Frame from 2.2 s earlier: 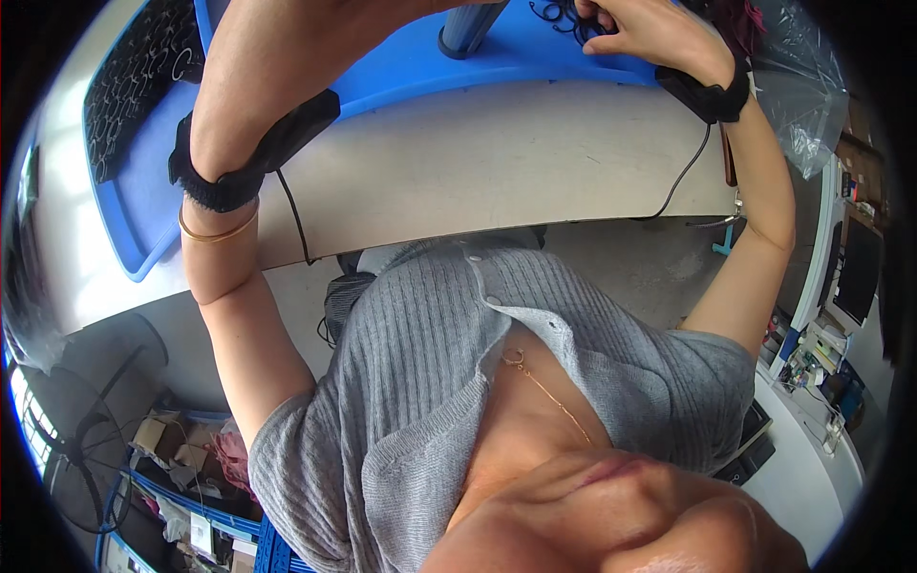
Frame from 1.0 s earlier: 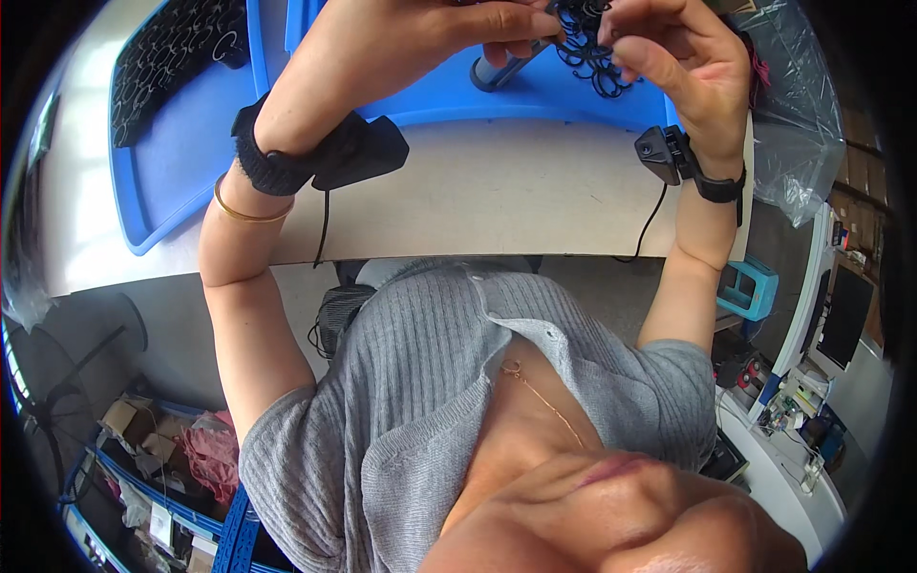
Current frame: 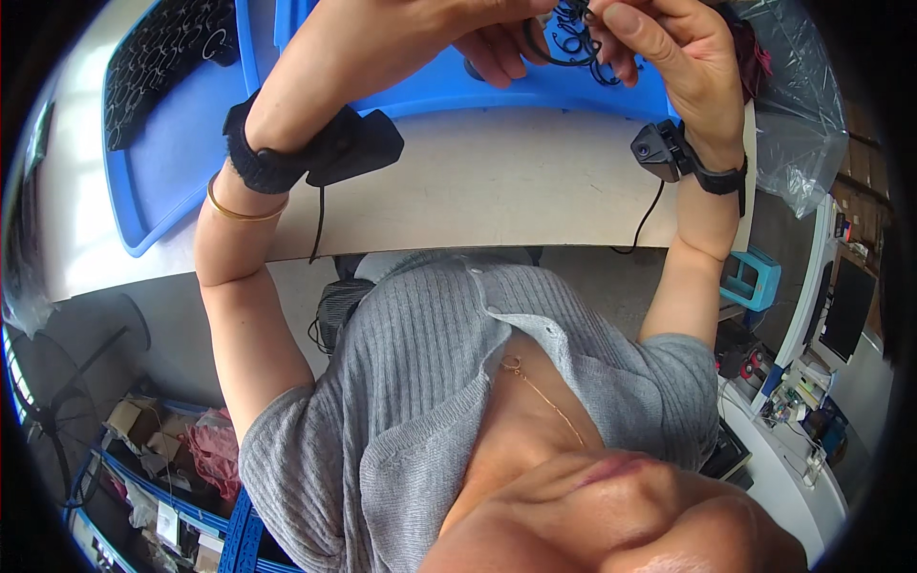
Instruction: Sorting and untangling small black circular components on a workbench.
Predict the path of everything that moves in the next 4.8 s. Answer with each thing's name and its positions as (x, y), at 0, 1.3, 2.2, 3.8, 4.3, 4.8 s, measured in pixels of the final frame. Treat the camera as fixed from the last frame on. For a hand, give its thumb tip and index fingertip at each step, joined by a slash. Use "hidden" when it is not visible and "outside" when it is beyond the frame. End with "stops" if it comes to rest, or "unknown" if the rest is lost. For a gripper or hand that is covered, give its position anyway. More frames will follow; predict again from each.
black C-shaped ring: (562, 37) (523, 24) hidden hidden hidden hidden
black C-shaped ring: hidden hidden hidden hidden (605, 28) (564, 21)
left hand: outside/(540, 6) (504, 22)/outside (512, 28)/outside (517, 10)/outside outside outside
right hand: (610, 3)/(597, 13) (630, 77)/(639, 54) (616, 76)/(618, 65) (618, 27)/(619, 26) (632, 5)/outside (603, 6)/outside

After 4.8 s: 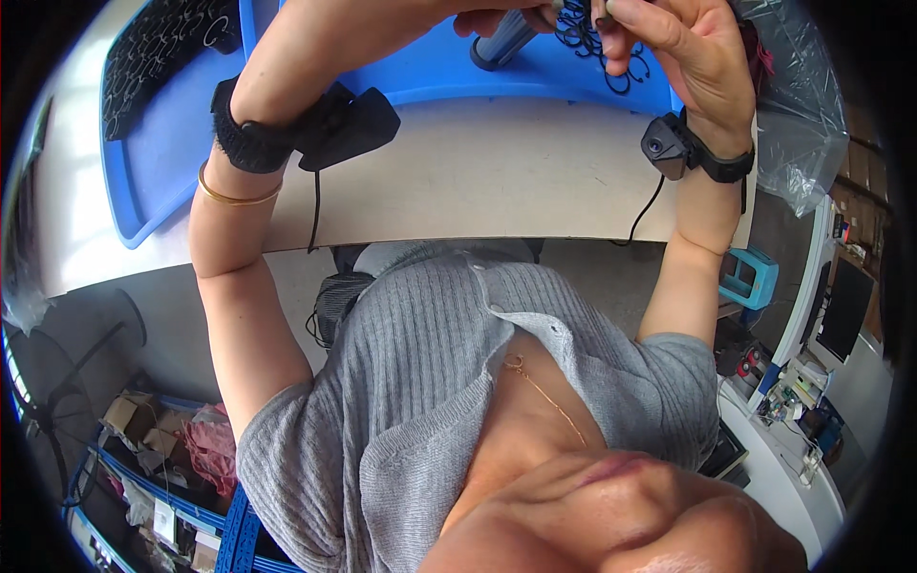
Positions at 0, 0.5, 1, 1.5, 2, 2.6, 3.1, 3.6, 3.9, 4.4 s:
black C-shaped ring: (576, 11) (574, 10) (550, 15) hidden hidden hidden hidden hidden hidden hidden
black C-shaped ring: hidden hidden hidden hidden hidden (636, 65) (641, 68) (615, 41) (578, 10) (574, 11)
left hand: outside (556, 9)/outside (534, 11)/outside (525, 15)/outside (529, 10)/outside (539, 12)/outside (541, 14)/outside outside (554, 2)/outside outside
right hand: outside outside outside (574, 11)/outside outside (644, 75)/(653, 50) (645, 74)/(658, 54) (616, 9)/(619, 12) outside/(583, 2) outside/(602, 2)

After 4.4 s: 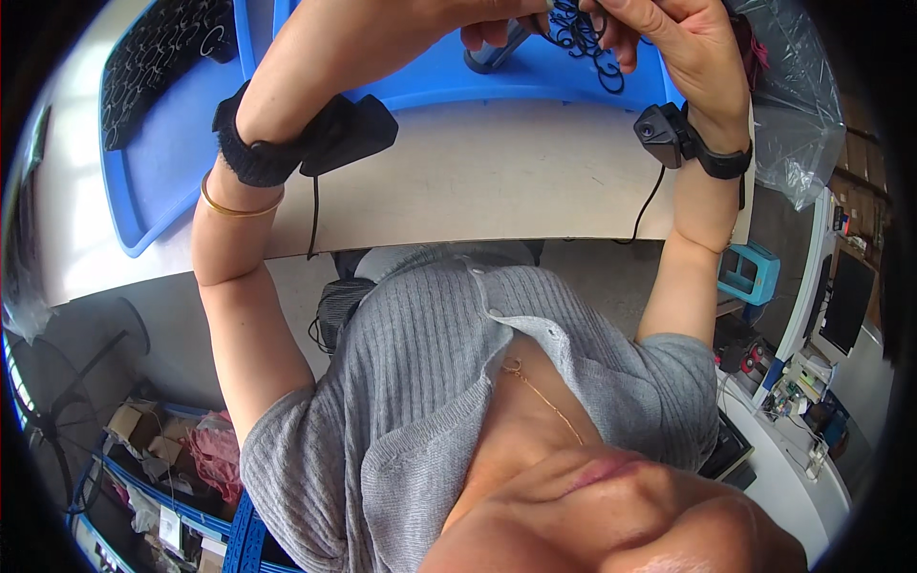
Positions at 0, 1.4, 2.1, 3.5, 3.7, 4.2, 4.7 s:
black C-shaped ring: hidden hidden hidden (616, 35) (603, 23) (540, 8) (538, 10)
left hand: outside (505, 9)/outside (516, 16)/outside (523, 5)/outside outside outside outside
right hand: outside/(592, 1) (558, 5)/outside outside (622, 33)/(637, 36) (614, 8)/(618, 13) outside outside

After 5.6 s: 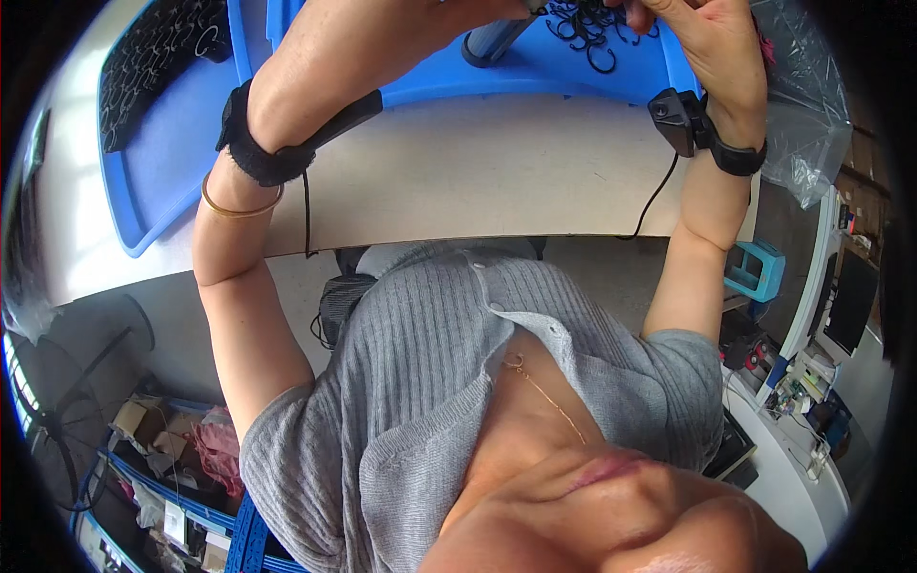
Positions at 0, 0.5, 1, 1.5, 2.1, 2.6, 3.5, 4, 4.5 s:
black C-shaped ring: hidden hidden (600, 60) (601, 57) (606, 8) outside (561, 2) (535, 7) hidden
left hand: (523, 7)/outside (503, 6)/outside (504, 7)/outside outside outside outside outside outside (511, 3)/outside
right hand: outside outside outside (608, 72)/(630, 51) (615, 5)/(634, 6) outside outside outside outside

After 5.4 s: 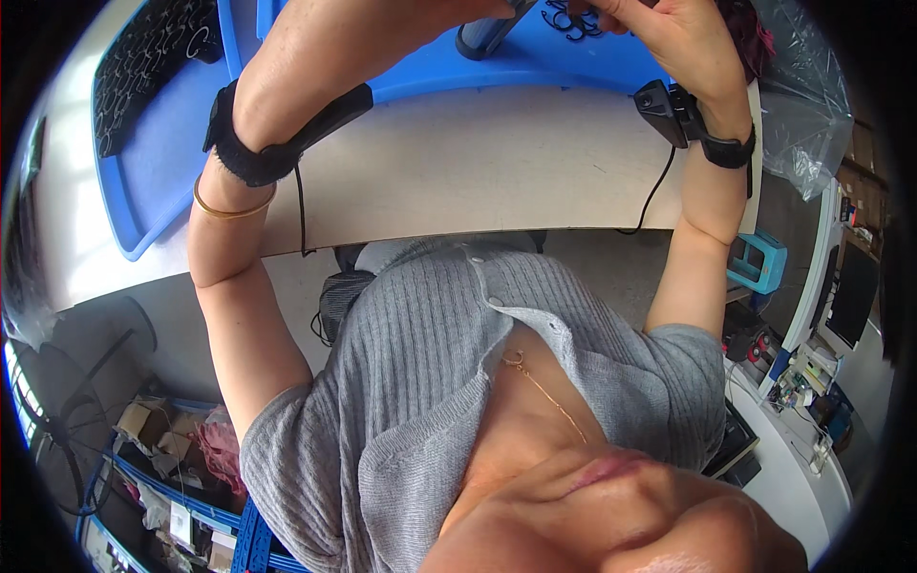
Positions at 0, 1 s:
left hand: (507, 7)/outside outside
right hand: outside (584, 33)/(604, 24)

